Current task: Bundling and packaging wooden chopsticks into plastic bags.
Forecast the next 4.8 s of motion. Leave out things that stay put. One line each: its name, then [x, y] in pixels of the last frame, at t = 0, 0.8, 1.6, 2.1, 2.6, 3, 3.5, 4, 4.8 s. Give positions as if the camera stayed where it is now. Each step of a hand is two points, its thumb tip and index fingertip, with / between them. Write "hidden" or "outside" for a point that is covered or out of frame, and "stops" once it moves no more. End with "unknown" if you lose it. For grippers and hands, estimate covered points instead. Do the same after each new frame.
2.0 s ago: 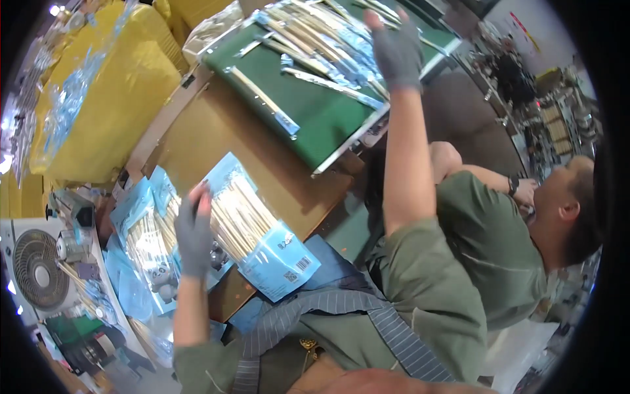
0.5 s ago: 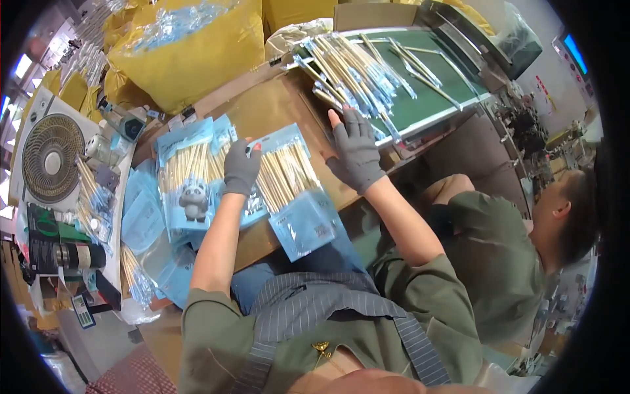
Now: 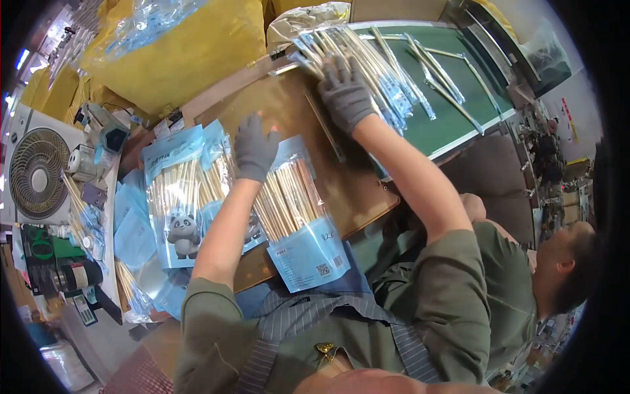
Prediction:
loose pile of wrapped chopsticks: [359, 71] [397, 73] [403, 83] [403, 83] [403, 83] [405, 68] [409, 81] stops
blue and clear plastic bag: [295, 215] [295, 215] [295, 215] [295, 215] [294, 221] [294, 213] [288, 204] [337, 219] [179, 117]
bundle of wrapped chopsticks: [289, 200] [289, 200] [289, 200] [289, 200] [285, 207] [287, 199] [282, 201] [327, 202] [291, 178]
single wrapped chopstick pair: [325, 126] [325, 126] [317, 117] [303, 134] [333, 98] [388, 92] hidden hidden hidden
left hand: [276, 126]/[260, 109] [384, 80]/[388, 85] [251, 245]/[253, 239] [258, 182]/[251, 183] [295, 258]/[289, 244] [300, 286]/[296, 258] [318, 255]/[319, 242] [322, 222]/[301, 201] [108, 110]/[108, 113]
right hand: [331, 94]/[322, 80] [401, 64]/[406, 44] [325, 132]/[331, 118] [322, 179]/[327, 154] [337, 137]/[329, 139] [395, 73]/[420, 54] [328, 275]/[323, 255] [338, 224]/[347, 208] [306, 207]/[314, 170]

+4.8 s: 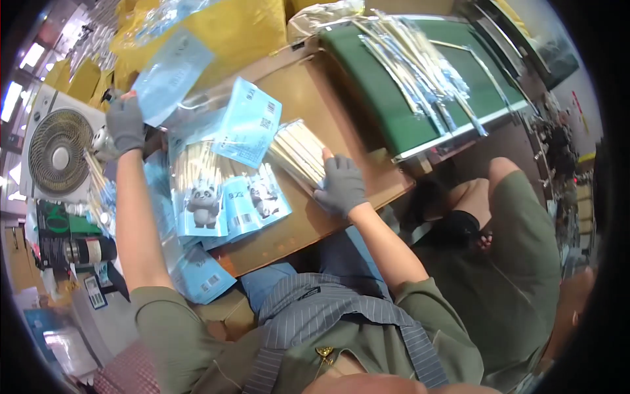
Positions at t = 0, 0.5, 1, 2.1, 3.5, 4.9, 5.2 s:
blue and clear plastic bag: [202, 101] [161, 162] stops
bundle of wrapped chopsticks: [307, 158] [314, 156] [336, 151] [339, 148] [343, 149] [352, 146] [350, 142]
small bunch of wrapped chopsticks: hidden hidden [273, 159] [285, 181] [273, 188] [272, 185] [278, 185]
left hand: [135, 92]/[134, 96] [258, 197]/[251, 183] [269, 200]/[254, 182] [299, 202]/[296, 180] [290, 207]/[284, 188] [305, 208]/[291, 184] [306, 209]/[297, 185]
right hand: [321, 186]/[329, 150] [289, 183]/[295, 147] [287, 178]/[292, 158] [326, 167]/[334, 164] [310, 174]/[319, 174] [321, 157]/[325, 162] [329, 157]/[334, 149]

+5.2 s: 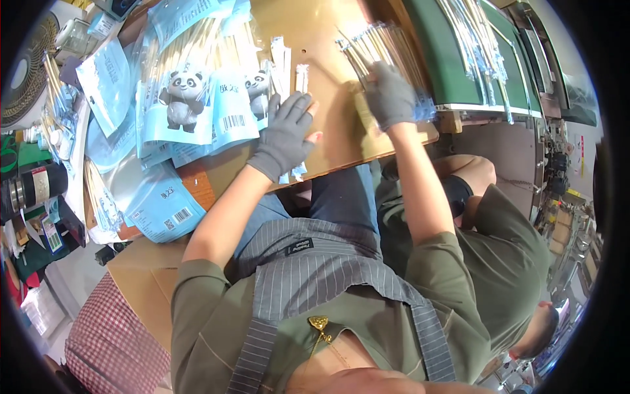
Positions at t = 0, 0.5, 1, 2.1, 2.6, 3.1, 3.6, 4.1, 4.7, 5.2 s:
bundle of wrapped chopsticks: [386, 74] [365, 89] [379, 85] [366, 86] [380, 85] [375, 86] [370, 90] [377, 83] [396, 75] [393, 76]
small bunch of wrapped chopsticks: [289, 98] [287, 98] [286, 97] [276, 95] [276, 92] [278, 90] [280, 95] [282, 101] [268, 97] [268, 97]
left hand: [318, 135]/[314, 104] [316, 131]/[311, 102] [314, 129]/[307, 101] [306, 134]/[300, 107] stops
right hand: [360, 81]/[367, 75] [358, 82]/[357, 79] [364, 85]/[363, 81] [351, 90]/[357, 91] [370, 81]/[367, 87] [368, 80]/[362, 80] [353, 87]/[350, 81] [344, 86]/[357, 81] [337, 87]/[341, 82] [363, 87]/[363, 83]

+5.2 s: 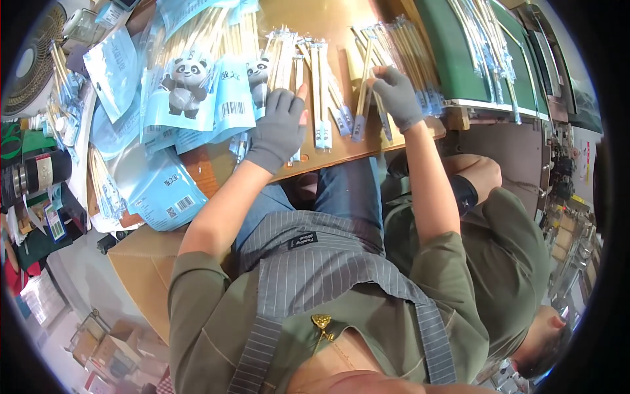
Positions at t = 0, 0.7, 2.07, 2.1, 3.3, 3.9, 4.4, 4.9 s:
bundle of wrapped chopsticks: [400, 71] [400, 72] [405, 65] [406, 64] [405, 65] [401, 62] [405, 85] [377, 82]
small bunch of wrapped chopsticks: [274, 89] [284, 85] [278, 85] [278, 84] [282, 84] stops
left hand: [311, 119]/[301, 88] [336, 127]/[324, 92] [311, 122]/[308, 97] [311, 122]/[309, 97] [313, 121]/[309, 96] [330, 119]/[324, 91] [318, 114]/[311, 90] [319, 117]/[312, 91]
right hand: [369, 81]/[370, 77] [370, 84]/[369, 79] [384, 75]/[387, 65] [382, 75]/[386, 67] [378, 72]/[384, 69] [391, 61]/[415, 54] [397, 79]/[395, 76] [367, 76]/[384, 66]

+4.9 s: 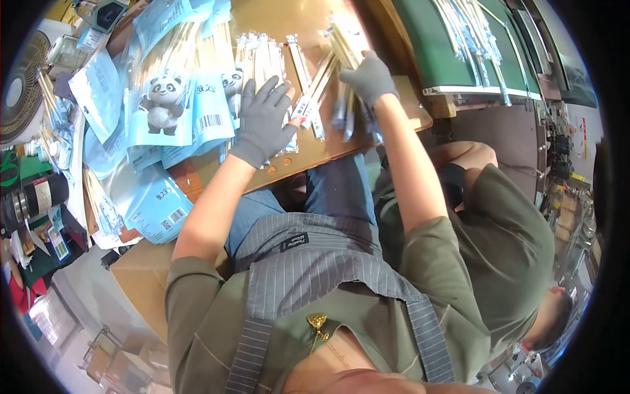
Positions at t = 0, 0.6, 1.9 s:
bundle of wrapped chopsticks: [356, 77] [385, 83] [387, 85]
right hand: [345, 72]/[363, 60] [376, 73]/[375, 67] [376, 70]/[372, 74]

